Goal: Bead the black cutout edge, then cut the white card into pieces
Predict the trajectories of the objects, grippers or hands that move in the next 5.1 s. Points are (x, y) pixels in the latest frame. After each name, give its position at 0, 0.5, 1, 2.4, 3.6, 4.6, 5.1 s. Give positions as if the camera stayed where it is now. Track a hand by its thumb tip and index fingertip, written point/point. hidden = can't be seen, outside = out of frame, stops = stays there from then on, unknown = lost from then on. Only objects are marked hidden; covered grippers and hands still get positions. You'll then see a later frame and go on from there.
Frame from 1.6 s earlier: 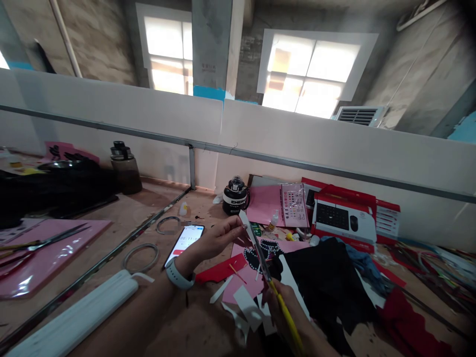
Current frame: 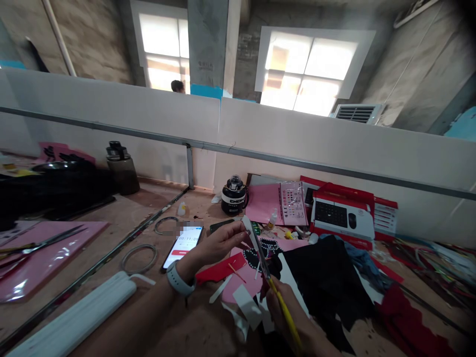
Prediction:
yellow and red handled scissors: (269, 281) (270, 281) (269, 281) (294, 260) (273, 273) stops
narrow white card strip: (248, 227) (249, 229) (249, 231) (264, 276) (246, 219) stops
left hand: (249, 234)/(254, 238) (251, 237)/(256, 240) (251, 238)/(257, 240) (267, 264)/(263, 277) (247, 225)/(246, 231) (248, 227)/(248, 234) (248, 228)/(249, 234)
right hand: (264, 285)/(263, 300) (266, 281)/(266, 302) (266, 282)/(265, 305) (279, 271)/(287, 283) (278, 281)/(267, 297) (271, 285)/(269, 300) (276, 283)/(271, 302)

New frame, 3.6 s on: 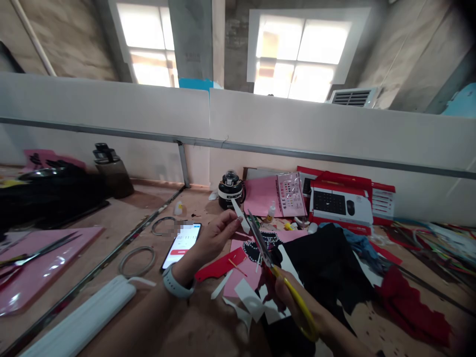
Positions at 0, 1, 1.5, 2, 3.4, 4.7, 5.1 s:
yellow and red handled scissors: (271, 267) (270, 268) (270, 268) (270, 269) (270, 272) (269, 275) (280, 255)
narrow white card strip: (240, 215) (243, 217) (243, 217) (243, 218) (243, 219) (245, 222) (245, 229)
left hand: (241, 221)/(241, 227) (243, 223)/(244, 229) (243, 223)/(245, 230) (245, 224)/(246, 230) (244, 224)/(247, 230) (245, 228)/(248, 233) (248, 235)/(246, 240)
right hand: (276, 276)/(267, 291) (269, 279)/(269, 293) (274, 278)/(270, 295) (272, 277)/(268, 297) (268, 273)/(270, 299) (265, 277)/(266, 302) (278, 256)/(272, 283)

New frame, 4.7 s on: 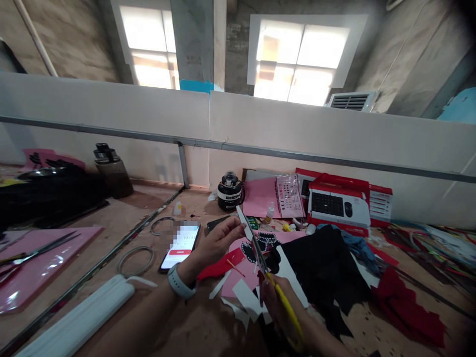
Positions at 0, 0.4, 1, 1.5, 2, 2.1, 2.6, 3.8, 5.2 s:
yellow and red handled scissors: (267, 275) (278, 254) (269, 263) stops
narrow white card strip: (244, 222) (244, 229) (239, 284) (238, 289) hidden hidden hidden hidden (262, 322)
narrow white card strip: (219, 286) (219, 286) (219, 286) (219, 286) (228, 290) (228, 290) (227, 291) (240, 288) hidden
left hand: (243, 228)/(247, 233) (246, 235)/(245, 240) (240, 291)/(238, 280) (235, 279)/(234, 275) (226, 296)/(220, 294) (224, 295)/(219, 292) (215, 293)/(215, 290) (237, 297)/(232, 292) (258, 327)/(262, 331)
right hand: (263, 276)/(263, 301) (276, 255)/(270, 282) (261, 264)/(263, 290) (261, 266)/(265, 289) (261, 267)/(264, 289) (261, 267)/(264, 288) (261, 267)/(265, 287) (261, 267)/(265, 289) (262, 263)/(265, 283)

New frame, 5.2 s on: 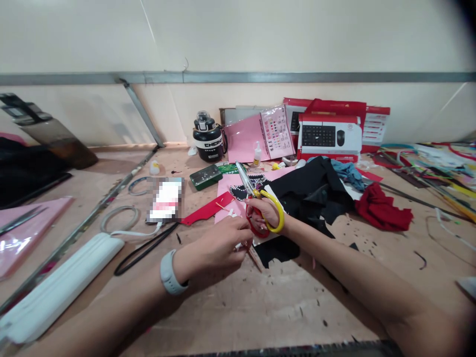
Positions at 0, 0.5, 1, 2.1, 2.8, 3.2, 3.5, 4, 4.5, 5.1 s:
yellow and red handled scissors: (254, 195) (253, 195) (249, 201) (260, 191) (250, 201) (254, 201) (251, 205) (231, 219) (259, 203) (256, 204)
narrow white card strip: (248, 244) (229, 243) (223, 242) (240, 248) (236, 224) (233, 205) (228, 204) (192, 178) (219, 212) (220, 213)
left hand: (246, 248)/(250, 250) (235, 225)/(235, 229) (236, 223)/(232, 228) (236, 254)/(234, 257) (225, 222)/(232, 226) (224, 204)/(226, 202) (233, 211)/(233, 217) (198, 185)/(202, 191) (221, 220)/(217, 228) (219, 221)/(216, 229)
right hand: (246, 199)/(250, 215) (245, 198)/(244, 219) (238, 221)/(246, 231) (247, 203)/(255, 210) (240, 210)/(255, 231) (236, 213)/(248, 235) (234, 216)/(244, 235) (228, 230)/(236, 241) (257, 205)/(253, 223) (255, 209)/(254, 225)

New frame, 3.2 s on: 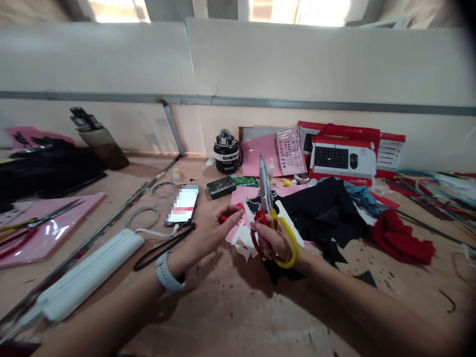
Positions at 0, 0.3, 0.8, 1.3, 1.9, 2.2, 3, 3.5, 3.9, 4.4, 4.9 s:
yellow and red handled scissors: (269, 213) (266, 217) (248, 227) (273, 216) (270, 217) (269, 217) (267, 218) (269, 216) (270, 213) (280, 207) (286, 208)
narrow white card strip: (249, 215) (245, 213) (216, 187) (234, 221) (234, 222) (234, 221) (234, 220) (238, 216) (243, 213) (249, 207) (263, 239)
left hand: (241, 213)/(242, 212) (249, 221)/(248, 226) (221, 194)/(223, 200) (235, 228)/(231, 236) (233, 229)/(229, 238) (234, 230)/(228, 233) (233, 239)/(231, 239) (243, 232)/(239, 229) (245, 222)/(247, 220) (248, 225)/(259, 226) (253, 244)/(257, 239)
right hand: (252, 223)/(262, 245) (250, 226)/(258, 245) (246, 236)/(250, 250) (271, 218)/(266, 235) (269, 221)/(265, 238) (268, 222)/(266, 237) (266, 224)/(266, 239) (268, 220)/(266, 237) (268, 217)/(270, 236) (267, 218)/(266, 232) (262, 221)/(267, 221)

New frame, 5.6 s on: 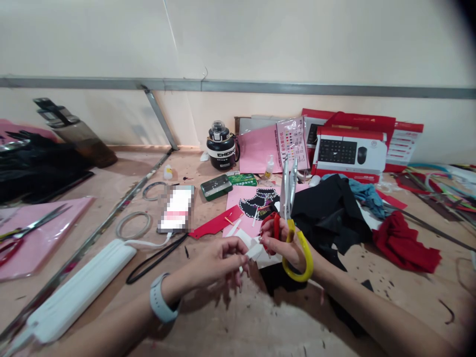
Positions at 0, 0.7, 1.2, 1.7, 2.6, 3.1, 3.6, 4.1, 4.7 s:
yellow and red handled scissors: (287, 222) (303, 222) (300, 225) (270, 232) (261, 241) stops
narrow white card strip: (253, 252) (255, 217) (257, 215) (230, 195) stops
left hand: (254, 260)/(247, 263) (251, 221)/(252, 226) (262, 221)/(261, 230) (231, 201)/(235, 206) stops
right hand: (261, 238)/(264, 233) (269, 226)/(271, 224) (270, 225)/(271, 221) (272, 249)/(261, 251) (264, 258)/(255, 262) unknown

